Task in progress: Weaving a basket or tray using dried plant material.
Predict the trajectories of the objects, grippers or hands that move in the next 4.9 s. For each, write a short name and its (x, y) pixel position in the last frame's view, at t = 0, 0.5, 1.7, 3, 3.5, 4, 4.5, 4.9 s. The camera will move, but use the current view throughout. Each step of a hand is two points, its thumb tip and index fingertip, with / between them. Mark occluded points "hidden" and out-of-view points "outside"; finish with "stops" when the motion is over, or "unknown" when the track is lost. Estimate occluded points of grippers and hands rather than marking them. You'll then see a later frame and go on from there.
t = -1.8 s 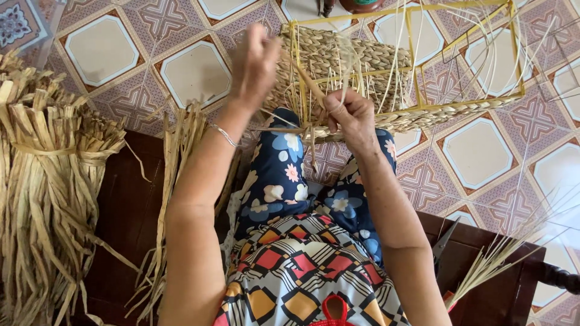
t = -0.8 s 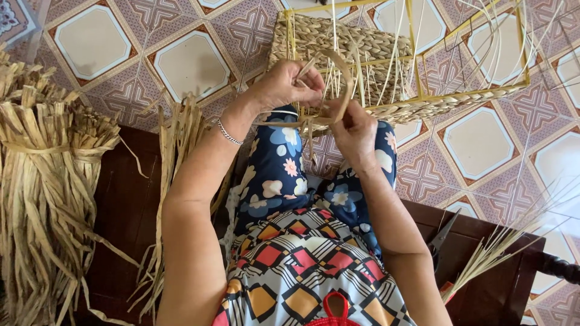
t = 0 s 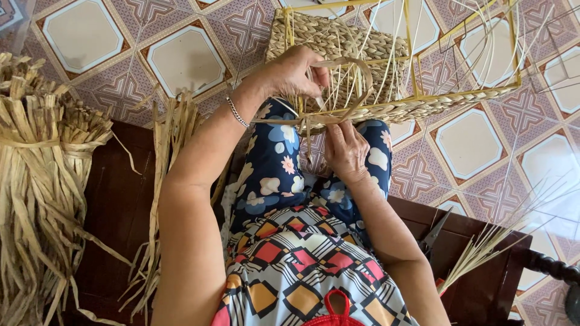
flat dried plant strand: (364, 71) (361, 68) (351, 147) (335, 126) (426, 146) (359, 110) (353, 111) (361, 95)
left hand: (320, 97)/(323, 85) (321, 100)/(328, 94) (312, 91)/(315, 90) (321, 92)/(311, 95) (320, 92)/(321, 92) (329, 105)/(318, 69) (323, 82)/(328, 80) (325, 99)/(320, 90)
right hand: (330, 132)/(329, 117) (328, 130)/(329, 119) (384, 189)/(393, 199) (344, 133)/(352, 141) (374, 154)/(376, 133) (375, 132)/(366, 153) (371, 123)/(353, 127) (330, 128)/(327, 115)

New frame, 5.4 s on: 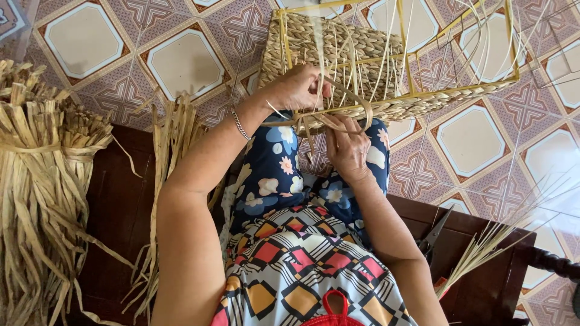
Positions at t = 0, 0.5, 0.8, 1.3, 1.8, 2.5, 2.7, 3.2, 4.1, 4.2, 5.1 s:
flat dried plant strand: (364, 103) (366, 101) (363, 90) (337, 152) (348, 168) (335, 120) (376, 131) (348, 101) (350, 99) (351, 97) (357, 102)
left hand: (325, 102)/(327, 89) (325, 105)/(327, 101) (322, 108)/(330, 95) (312, 94)/(325, 91) (316, 123)/(322, 102) (316, 117)/(314, 112) (317, 117)/(315, 112) (319, 94)/(314, 80) (328, 96)/(323, 88) (329, 94)/(325, 85) (327, 108)/(328, 100)
right hand: (328, 126)/(327, 115) (324, 118)/(328, 116) (323, 116)/(326, 116) (354, 198)/(357, 196) (360, 191)/(367, 181) (347, 132)/(349, 137) (368, 127)/(366, 118) (364, 122)/(361, 138) (334, 125)/(332, 112) (334, 126)/(333, 114) (329, 117)/(336, 113)

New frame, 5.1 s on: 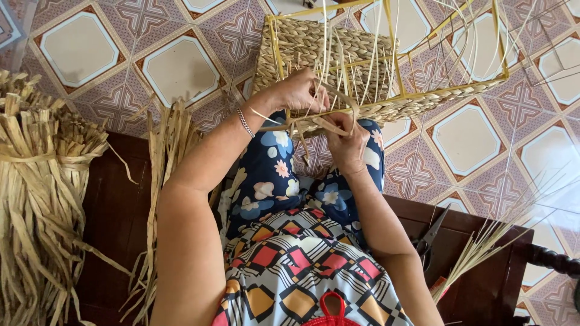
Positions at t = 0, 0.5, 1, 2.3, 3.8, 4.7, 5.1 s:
flat dried plant strand: (352, 103) (348, 147) (347, 138) (351, 103) (352, 91) (346, 82) (340, 142)
left hand: (322, 111)/(323, 102) (317, 105)/(320, 104) (318, 118)/(325, 107) (328, 101)/(325, 72) (320, 109)/(322, 100) (328, 109)/(332, 100) (327, 96)/(327, 93)
right hand: (324, 119)/(331, 115) (367, 177)/(378, 181) (364, 152)/(370, 135) (364, 123)/(360, 137) (333, 129)/(332, 116) (329, 119)/(334, 115) (348, 155)/(356, 157)

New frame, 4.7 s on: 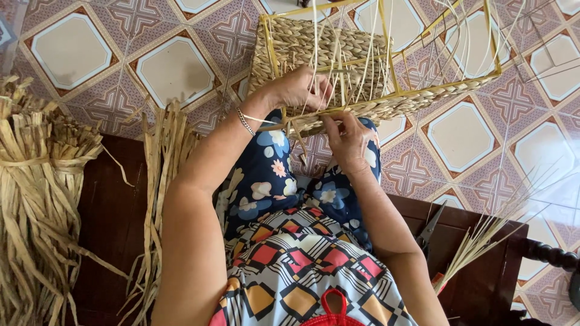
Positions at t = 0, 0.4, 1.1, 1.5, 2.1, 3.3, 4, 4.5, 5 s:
flat dried plant strand: (343, 80) (337, 140) (344, 129) (347, 132) (396, 129) (330, 80) (330, 77) (334, 115) (364, 139)
left hand: (325, 107)/(329, 99) (323, 94)/(324, 92) (318, 120)/(320, 108) (320, 113)/(326, 99) (319, 90)/(325, 95) (335, 97)/(332, 86) (332, 106)/(335, 98) (333, 105)/(333, 100) (327, 110)/(339, 100)
right hand: (326, 117)/(331, 114) (346, 153)/(354, 155) (348, 143)/(352, 131) (361, 142)/(357, 135) (401, 133)/(387, 135) (338, 125)/(338, 112) (338, 126)/(337, 111) (346, 134)/(348, 138) (385, 171)/(394, 160)

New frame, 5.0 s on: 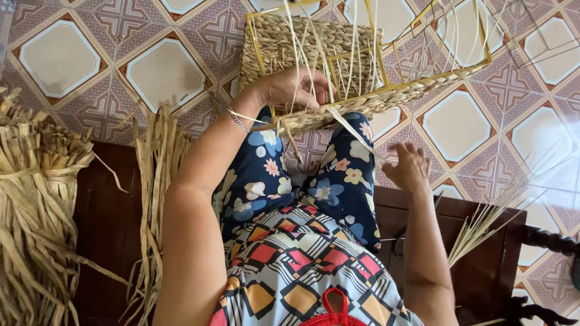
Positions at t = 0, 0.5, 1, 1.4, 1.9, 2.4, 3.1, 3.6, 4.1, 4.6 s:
flat dried plant strand: (355, 134) (334, 117) (408, 121) (326, 87) (326, 86) (331, 80) (341, 85) (331, 94) (364, 134) (353, 110)
left hand: (317, 108)/(328, 97) (317, 114)/(319, 106) (309, 100)/(332, 84) (322, 98)/(332, 65) (322, 96)/(325, 88) (331, 81)/(334, 76) (336, 100)/(341, 90) (336, 99)/(340, 96) (323, 99)/(339, 101) (340, 91)/(337, 97)
right hand: (381, 165)/(389, 153) (339, 123)/(344, 128) (369, 123)/(368, 118) (342, 126)/(344, 140) (342, 104)/(335, 120) (341, 118)/(342, 104) (342, 121)/(342, 108) (344, 114)/(347, 117) (387, 154)/(393, 157) (348, 109)/(356, 113)

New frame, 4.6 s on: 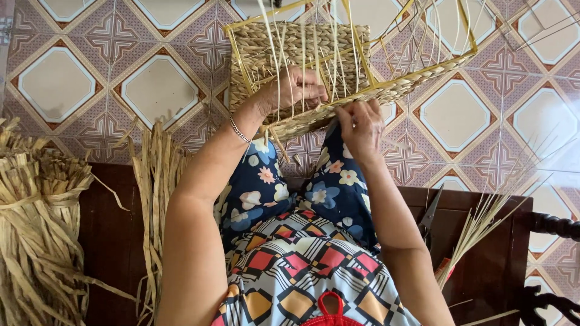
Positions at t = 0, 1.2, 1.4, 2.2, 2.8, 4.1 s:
flat dried plant strand: (341, 110) (333, 88) (339, 80) (352, 98) (327, 98) (329, 104)
left hand: (326, 92)/(324, 99) (330, 100)/(318, 63) (325, 101)/(311, 71) (326, 97)/(306, 70) (321, 89)/(322, 80) (324, 101)/(322, 90)
right hand: (336, 110)/(345, 113) (331, 120)/(333, 132) (334, 116)/(334, 126) (352, 112)/(348, 118) (348, 88)/(338, 104) (331, 116)/(333, 106)

